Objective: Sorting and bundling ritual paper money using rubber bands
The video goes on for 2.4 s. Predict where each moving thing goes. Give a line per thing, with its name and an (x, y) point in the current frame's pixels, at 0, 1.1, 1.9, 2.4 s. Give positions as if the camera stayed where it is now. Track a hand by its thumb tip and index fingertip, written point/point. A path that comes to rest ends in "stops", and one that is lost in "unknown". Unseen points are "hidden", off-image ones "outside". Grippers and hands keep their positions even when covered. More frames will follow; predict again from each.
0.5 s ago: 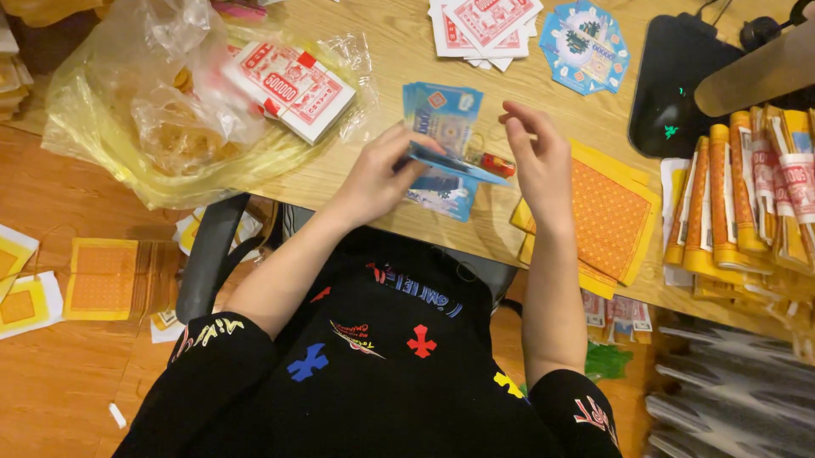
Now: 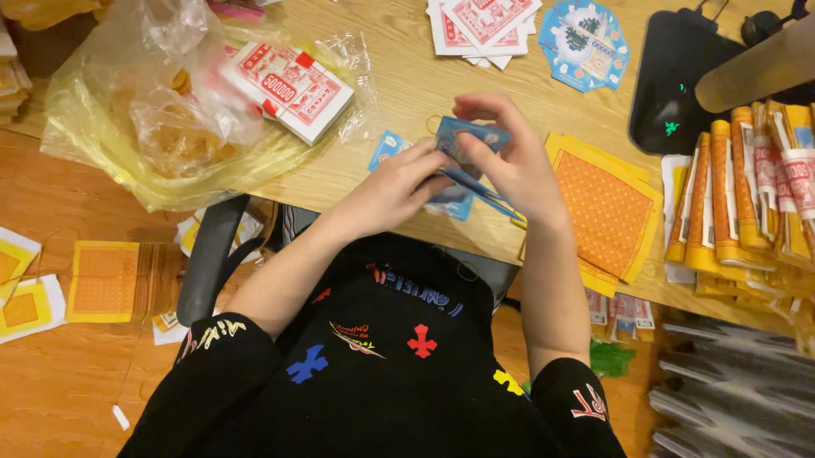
fanned stack of blue paper money: (476, 190) (403, 117) (489, 149) (489, 161)
small bunch of blue paper notes: (466, 145) (603, 34) (597, 39) (597, 39)
left hand: (451, 182)/(457, 170) (398, 129)/(392, 121) (452, 125)/(456, 122) (461, 129)/(465, 125)
right hand: (456, 139)/(461, 95) (644, 10)/(667, 11) (480, 160)/(481, 150) (477, 173)/(477, 157)

